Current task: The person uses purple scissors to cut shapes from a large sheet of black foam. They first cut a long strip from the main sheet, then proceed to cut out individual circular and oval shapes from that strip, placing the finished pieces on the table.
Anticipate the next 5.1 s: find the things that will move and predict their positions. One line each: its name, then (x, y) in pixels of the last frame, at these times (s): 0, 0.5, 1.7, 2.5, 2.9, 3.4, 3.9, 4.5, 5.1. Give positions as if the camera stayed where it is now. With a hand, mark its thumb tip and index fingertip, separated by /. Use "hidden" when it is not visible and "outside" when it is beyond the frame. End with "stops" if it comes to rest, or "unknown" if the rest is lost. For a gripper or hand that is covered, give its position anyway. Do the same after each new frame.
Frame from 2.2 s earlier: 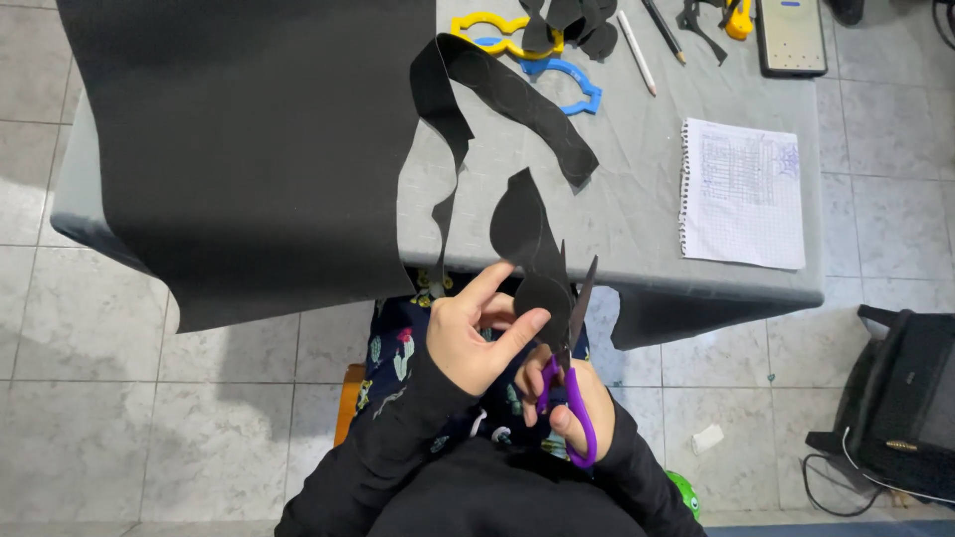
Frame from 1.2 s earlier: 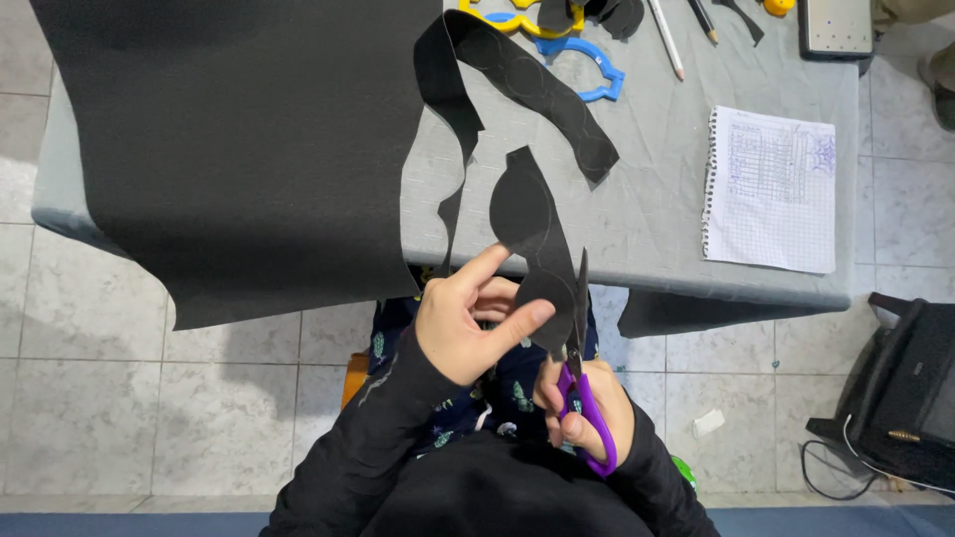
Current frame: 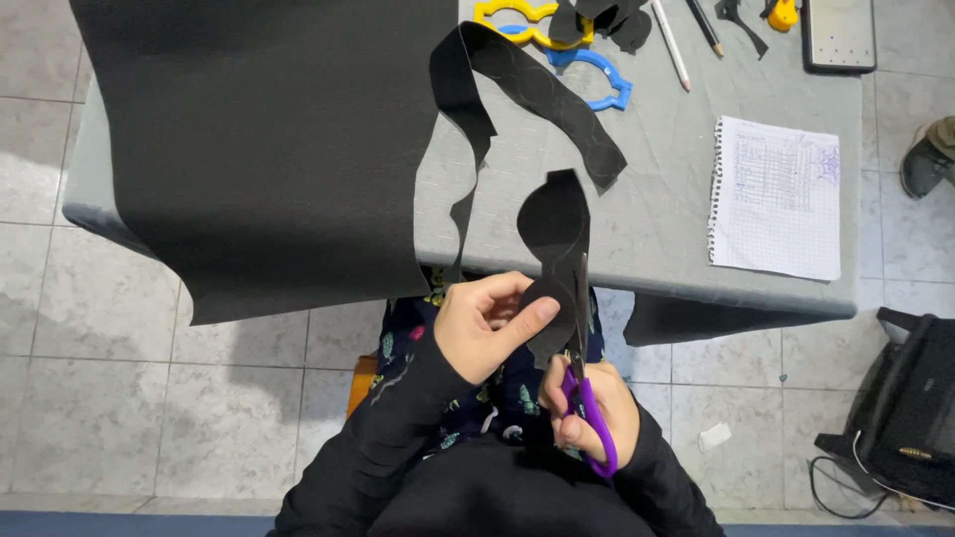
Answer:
purple-handled scissors: (580, 367) (581, 368) (595, 367) (601, 367) (599, 367) (588, 381) (581, 390) (579, 391) (571, 346)
black foam double-oval cutout: (555, 261) (562, 264) (582, 285) (591, 293) (590, 294) (568, 308) (564, 314) (566, 308) (553, 282)
left hand: (553, 302)/(544, 309) (557, 309)/(554, 313) (562, 320)/(563, 325) (564, 318)/(563, 328) (564, 318)/(561, 327) (559, 314)/(556, 319) (553, 320)/(554, 322) (556, 300)/(535, 319) (562, 303)/(556, 317)
right hand: (561, 422)/(564, 411) (568, 419)/(565, 407) (588, 432)/(592, 416) (599, 434)/(601, 413) (594, 431)/(603, 410) (564, 417)/(567, 410) (541, 401)/(543, 400) (538, 394)/(546, 405) (528, 393)/(540, 390)

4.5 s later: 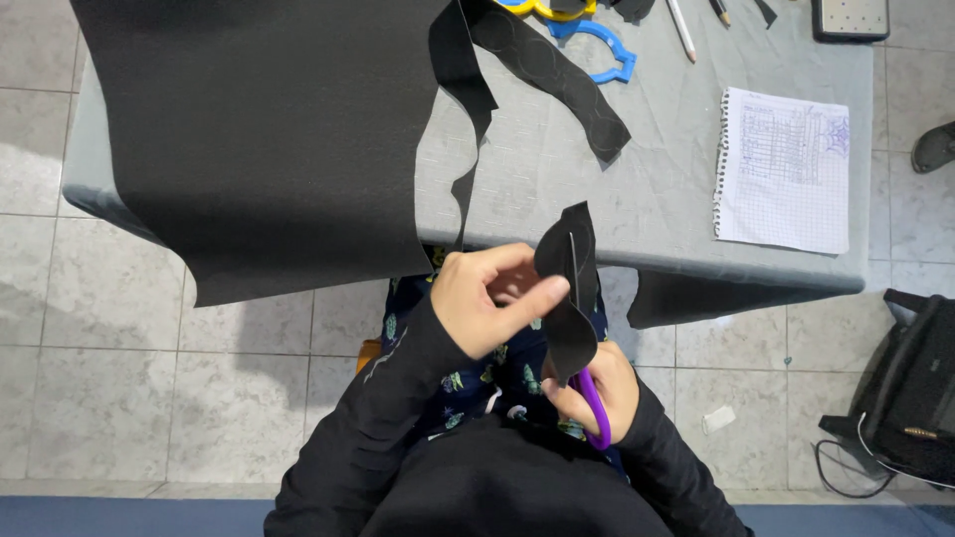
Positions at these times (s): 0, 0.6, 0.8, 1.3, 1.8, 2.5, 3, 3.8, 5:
purple-handled scissors: (585, 376) (576, 331) (579, 331) (577, 334) (577, 327) (582, 335) (584, 337) (588, 339) (590, 347)
black foam double-oval cutout: (571, 291) (558, 265) (561, 266) (562, 265) (555, 263) (553, 262) (552, 269) (556, 278) (551, 308)
left hand: (561, 283)/(539, 303) (567, 286)/(561, 301) (569, 288)/(563, 303) (566, 287)/(559, 304) (567, 280)/(555, 307) (561, 277)/(557, 298) (562, 284)/(549, 314) stops
right hand: (543, 379)/(552, 390) (533, 378)/(545, 375) (533, 375)/(540, 382) (535, 373)/(549, 380) (538, 375)/(548, 377) (541, 376)/(558, 388) (547, 379)/(564, 392) (552, 380)/(565, 383) (563, 396)/(584, 399)

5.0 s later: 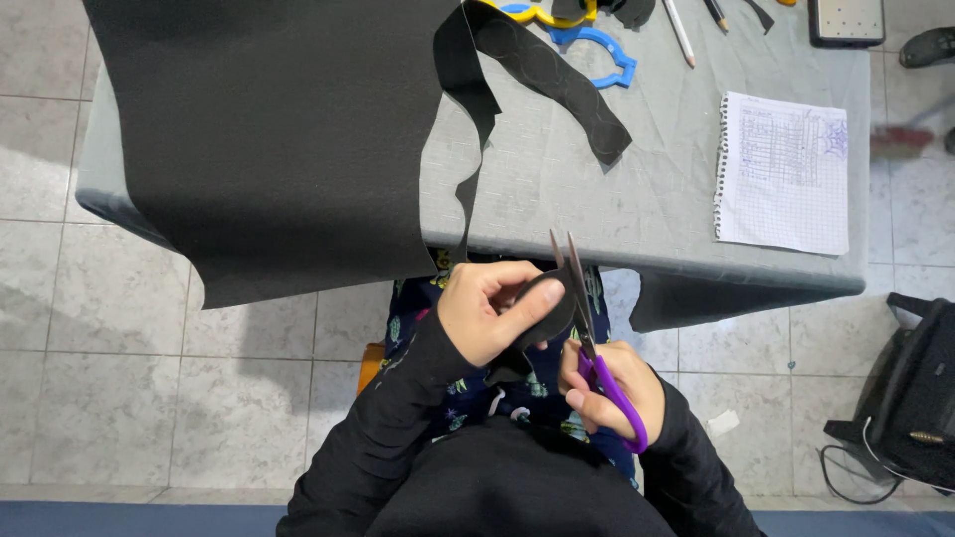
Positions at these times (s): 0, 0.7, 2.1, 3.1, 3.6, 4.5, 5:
purple-handled scissors: (588, 346) (589, 349) (591, 363) (597, 331) (627, 225) (648, 188) (692, 142)
black foam double-oval cutout: (549, 307) (559, 328) (575, 335) (583, 299) (574, 186) (561, 144) (498, 265)
left hand: (558, 286)/(551, 318) (568, 303)/(565, 325) (577, 298)/(575, 319) (586, 262)/(583, 288) (592, 162)/(589, 167) (578, 118)/(575, 123) (506, 241)/(499, 263)
right hand: (562, 395)/(583, 398) (564, 403)/(577, 394) (549, 379)/(525, 324) (558, 341)/(553, 340) (596, 273)/(613, 281) (623, 232)/(649, 228) (692, 174)/(694, 143)

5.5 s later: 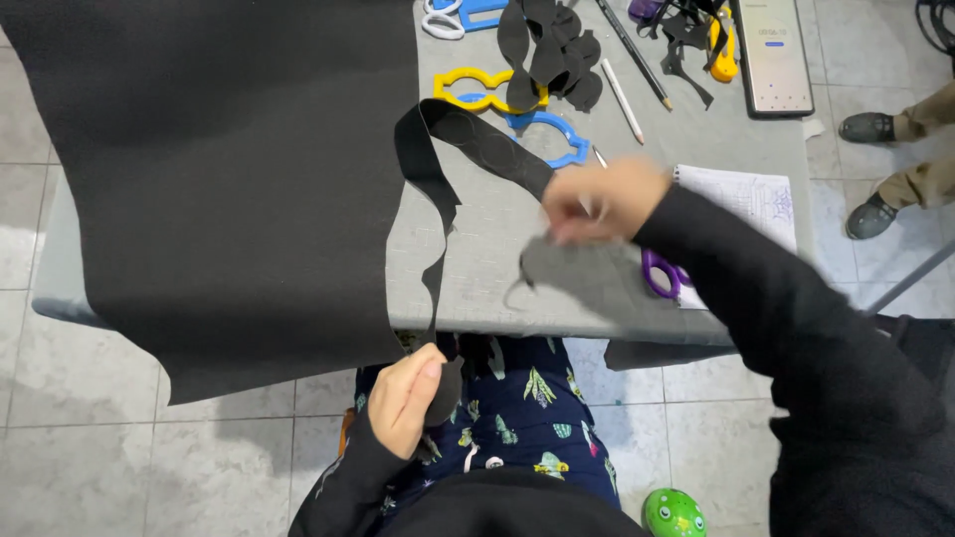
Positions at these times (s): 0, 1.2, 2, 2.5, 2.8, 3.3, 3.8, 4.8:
purple-handled scissors: (654, 265) (654, 265) (635, 225) (639, 225) (645, 228) (618, 297) (570, 260) (538, 365)
black foam double-oval cutout: (443, 391) (684, 130) (631, 136) stops
long black foam strip with traced outlines: (452, 125) (452, 125) (448, 121) (431, 192) (426, 216) (422, 255) (404, 302) (413, 329)
left hand: (434, 358)/(435, 391) (462, 299)/(470, 297) (425, 162)/(398, 173) (455, 275)/(429, 302) (480, 302)/(438, 317) (489, 314)/(470, 303) (516, 297)/(510, 283) (509, 300)/(509, 303)
right hand: (567, 224)/(565, 210) (685, 86)/(689, 54) (655, 256)/(653, 233) (657, 270)/(664, 210) (663, 276)/(665, 226) (586, 327)/(604, 308) (548, 299)/(565, 277) (512, 416)/(518, 396)

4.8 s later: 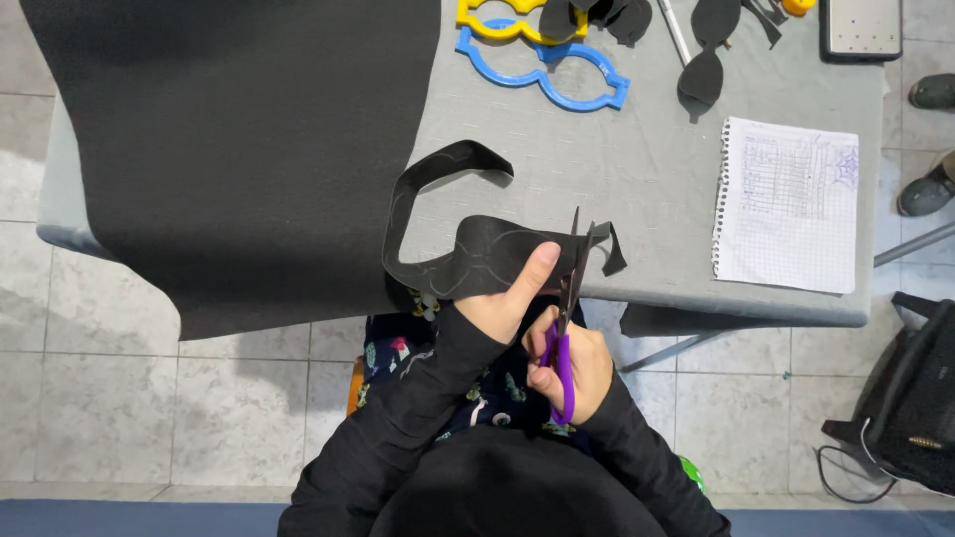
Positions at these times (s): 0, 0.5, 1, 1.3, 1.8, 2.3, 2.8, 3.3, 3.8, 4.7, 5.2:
purple-handled scissors: (564, 321) (573, 313) (670, 263) (643, 250) (629, 258) (559, 364) (542, 380) (531, 360) (528, 349) (531, 348) (537, 344)
long black foam strip with traced outlines: (430, 272) (437, 268) (436, 241) (432, 234) (436, 206) (425, 204) (426, 207) (436, 196) (441, 204) (442, 204) (445, 228)
wavy black foam offcut: hidden (621, 233) (603, 182) stops
left hand: (539, 248)/(537, 250) (580, 223)/(574, 268) (563, 231)/(556, 261) (557, 283)/(523, 288) (514, 288)/(502, 248) (485, 266)/(461, 297) (491, 268)/(483, 306) (499, 268)/(497, 294) (502, 274)/(503, 299) (498, 276)/(499, 294) (519, 282)/(500, 255)
right hand: (530, 372)/(536, 349) (531, 358)/(547, 354) (645, 279)/(623, 304) (565, 282)/(605, 296) (556, 279)/(589, 298) (547, 413)/(545, 403) (537, 439)/(530, 419) (510, 427)/(511, 391) (506, 417)/(512, 382) (506, 407)/(522, 387) (518, 408)/(520, 389)

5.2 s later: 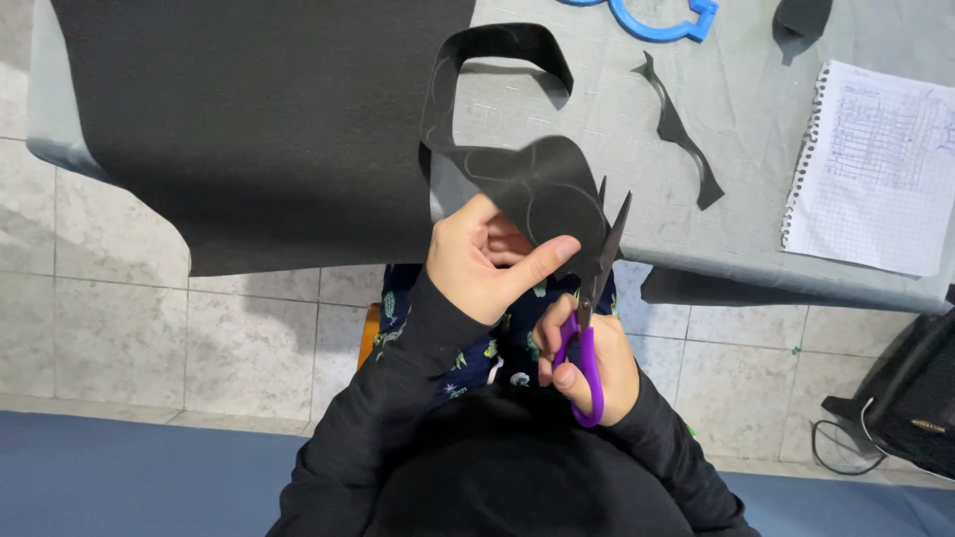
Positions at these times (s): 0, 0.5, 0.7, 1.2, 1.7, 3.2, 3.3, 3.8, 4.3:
purple-handled scissors: (583, 313) (590, 311) (592, 306) (595, 312) (596, 311) (615, 321) (612, 319) (618, 313) (622, 319)
long black foam strip with traced outlines: (492, 169) (495, 170) (492, 169) (495, 162) (508, 145) (557, 140) (560, 140) (563, 142) (569, 144)
left hand: (568, 240)/(547, 206) (569, 249)/(537, 223) (568, 248)/(535, 223) (563, 239)/(530, 204) (565, 248)/(531, 207) (581, 252)/(555, 164) (579, 245)/(556, 156) (591, 261)/(582, 177) (587, 264)/(585, 174)
right hand: (551, 377)/(549, 353) (571, 377)/(548, 348) (574, 377)/(553, 350) (566, 376)/(561, 361) (577, 374)/(563, 352) (602, 384)/(592, 370) (600, 382)/(589, 367) (610, 384)/(587, 357) (613, 387)/(601, 370)

